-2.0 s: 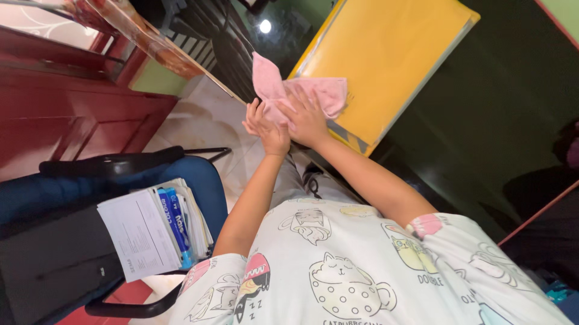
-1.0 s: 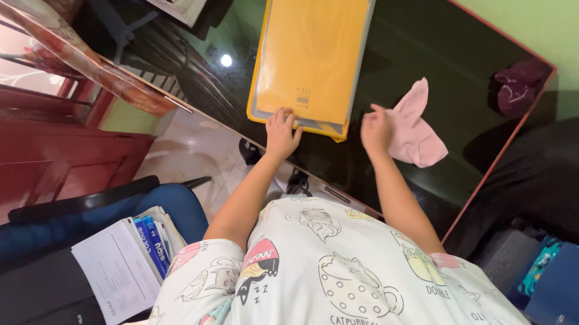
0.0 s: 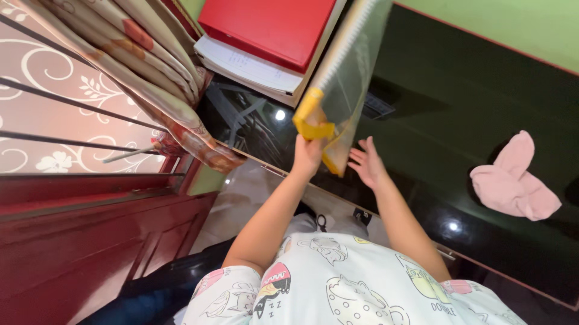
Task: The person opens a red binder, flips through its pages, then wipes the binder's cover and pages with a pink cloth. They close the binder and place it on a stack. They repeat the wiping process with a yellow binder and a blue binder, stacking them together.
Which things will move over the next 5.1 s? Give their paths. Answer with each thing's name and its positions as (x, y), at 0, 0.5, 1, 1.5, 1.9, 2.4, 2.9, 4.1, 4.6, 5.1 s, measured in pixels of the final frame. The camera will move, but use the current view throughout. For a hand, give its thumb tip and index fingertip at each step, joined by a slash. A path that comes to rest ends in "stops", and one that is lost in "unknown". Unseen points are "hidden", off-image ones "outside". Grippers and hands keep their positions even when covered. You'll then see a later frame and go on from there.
yellow zip folder with clear front: (344, 81) (360, 109) (410, 96) (400, 105) (399, 119) (392, 119) (382, 118) (393, 87) (393, 87) (384, 112)
red lever arch binder: (269, 27) (269, 27) (274, 9) (271, 11) (273, 3) (271, 2) (272, 15) (298, 3) outside outside
left hand: (324, 128)/(327, 121) (322, 147)/(325, 137) (261, 45)/(270, 56) (261, 38)/(277, 37) (260, 36)/(282, 49) (259, 36)/(279, 46) (260, 45)/(264, 60) (234, 38)/(262, 65) (268, 32)/(255, 41) (257, 7)/(256, 22)
right hand: (373, 134)/(358, 134) (398, 138)/(385, 127) (436, 136)/(424, 120) (425, 144)/(415, 128) (409, 154)/(407, 143) (403, 154)/(400, 146) (414, 143)/(417, 146) (329, 66)/(334, 68) (360, 80)/(355, 76) (387, 150)/(392, 158)

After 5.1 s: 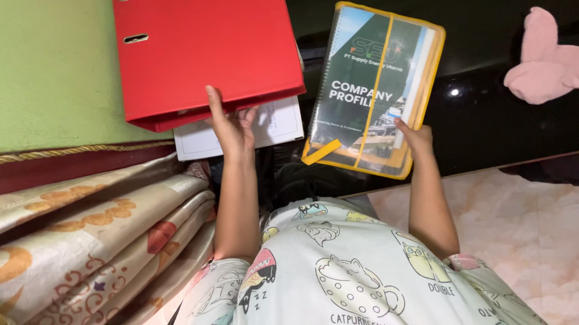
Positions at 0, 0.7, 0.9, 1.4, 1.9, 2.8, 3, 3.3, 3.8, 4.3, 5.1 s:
yellow zip folder with clear front: (374, 90) (413, 84) (378, 92) (278, 134) (250, 125) (246, 113) (243, 116) (251, 114) (263, 112) (183, 72) (183, 72)
red lever arch binder: (208, 52) (206, 44) (209, 40) (227, 41) (230, 33) (247, 39) (247, 44) (253, 44) (248, 29) (238, 12) (250, 54)
left hand: (209, 91)/(212, 92) (200, 71)/(210, 68) (201, 58)/(213, 56) (231, 76)/(228, 71) (237, 141)/(209, 145) (235, 122)/(212, 122) (245, 124)/(220, 117) (213, 106)/(190, 103) (199, 110)/(195, 112) (216, 94)/(195, 105) (242, 132)/(225, 132)
right hand: (397, 122)/(404, 125) (476, 81)/(465, 70) (440, 102)/(431, 83) (306, 81)/(318, 58) (317, 50)/(303, 40) (307, 37)/(301, 32) (294, 44)/(292, 36) (298, 45)/(296, 37) (302, 40)/(298, 36) (313, 16)/(309, 19) (321, 74)/(319, 77)

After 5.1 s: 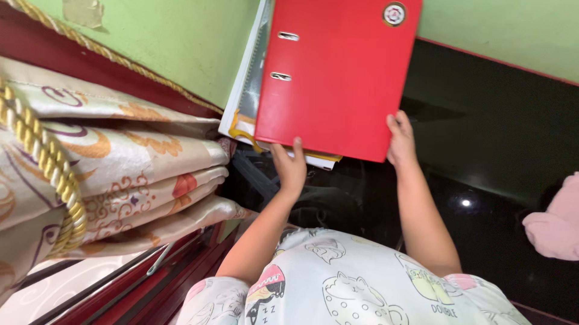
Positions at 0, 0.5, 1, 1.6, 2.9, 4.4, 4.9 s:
yellow zip folder with clear front: (249, 99) (249, 99) (249, 99) (298, 65) (327, 60) (291, 59) (297, 66)
red lever arch binder: (337, 72) (371, 96) (409, 116) (436, 104) stops
left hand: (299, 138)/(282, 132) (322, 123)/(297, 102) (364, 144)/(336, 123) (330, 126)/(318, 108) (280, 83)/(266, 85) (336, 148)/(325, 120) (303, 144)/(306, 122)
right hand: (390, 115)/(386, 117) (403, 146)/(404, 139) (447, 159)/(452, 161) (421, 125)/(433, 113) (368, 111)/(377, 103) (370, 133)/(376, 118) (361, 137)/(359, 127)

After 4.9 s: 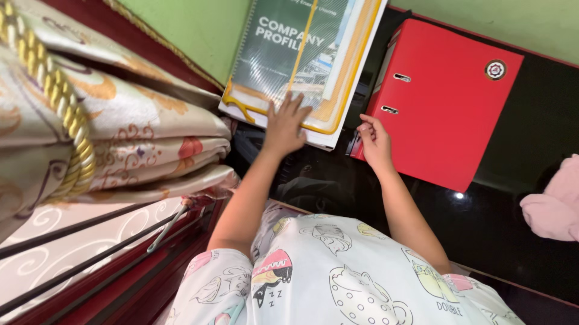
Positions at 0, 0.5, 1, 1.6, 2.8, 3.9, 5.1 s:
yellow zip folder with clear front: (303, 50) (300, 50) (326, 19) (307, 45) outside (295, 57) (295, 57)
red lever arch binder: (441, 105) (441, 105) (441, 105) (441, 105) (441, 105) (441, 105) (407, 67)
left hand: (304, 131)/(308, 108) (294, 118)/(302, 106) (300, 80)/(311, 62) (253, 103)/(260, 97) (284, 82)/(271, 98) (366, 104)/(361, 78) (348, 102)/(342, 104)
right hand: (363, 127)/(362, 117) (359, 132)/(357, 123) (355, 99)/(338, 94) (349, 74)/(356, 64) (353, 41)/(373, 38) (438, 93)/(445, 87) (443, 117)/(426, 119)

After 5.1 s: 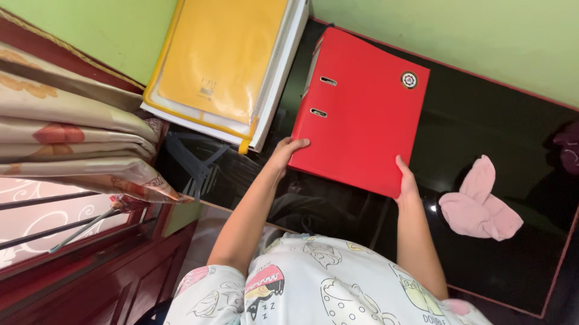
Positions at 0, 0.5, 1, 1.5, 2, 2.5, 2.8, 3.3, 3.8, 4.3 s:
red lever arch binder: (359, 113) (308, 60) (250, 13) outside (262, 13) (255, 45) stops
left hand: (305, 141)/(303, 139) (214, 87)/(229, 87) (243, 107)/(197, 86) (246, 87)/(211, 68) (272, 104)/(246, 77) (314, 134)/(318, 126) (388, 160)/(396, 150) (444, 173)/(449, 162) (344, 125)/(343, 119) (285, 115)/(284, 94)
right hand: (400, 156)/(386, 155) (364, 128)/(359, 121) (317, 95)/(317, 95) (323, 79)/(326, 81) (348, 85)/(331, 76) (363, 121)/(361, 104) (395, 172)/(404, 141) (482, 196)/(483, 166) (415, 158)/(410, 131) (345, 117)/(339, 98)

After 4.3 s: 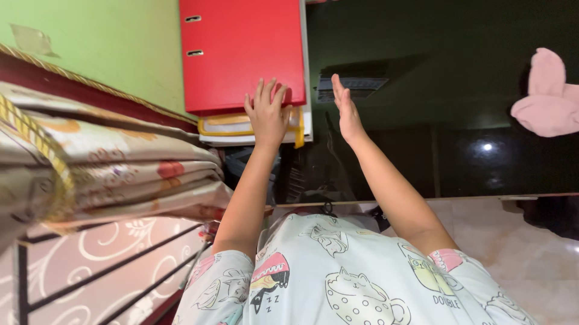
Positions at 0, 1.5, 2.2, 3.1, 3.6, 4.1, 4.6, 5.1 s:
red lever arch binder: (242, 50) (246, 28) (210, 60) hidden hidden hidden hidden hidden
blue lever arch binder: (560, 90) (560, 90) (560, 90) (560, 90) (560, 90) (560, 90) outside outside
left hand: (290, 108)/(283, 88) (308, 110)/(303, 103) (412, 130)/(427, 116) (464, 129)/(471, 125) (488, 127)/(495, 124) (493, 150)/(491, 143) (512, 133)/(503, 111) (526, 139)/(502, 122)
right hand: (348, 91)/(337, 75) (321, 77)/(323, 62) (415, 149)/(432, 119) (544, 191)/(565, 185) (544, 192)/(552, 188) (537, 177)/(537, 175) (516, 177)/(523, 183) (521, 199)/(526, 201)

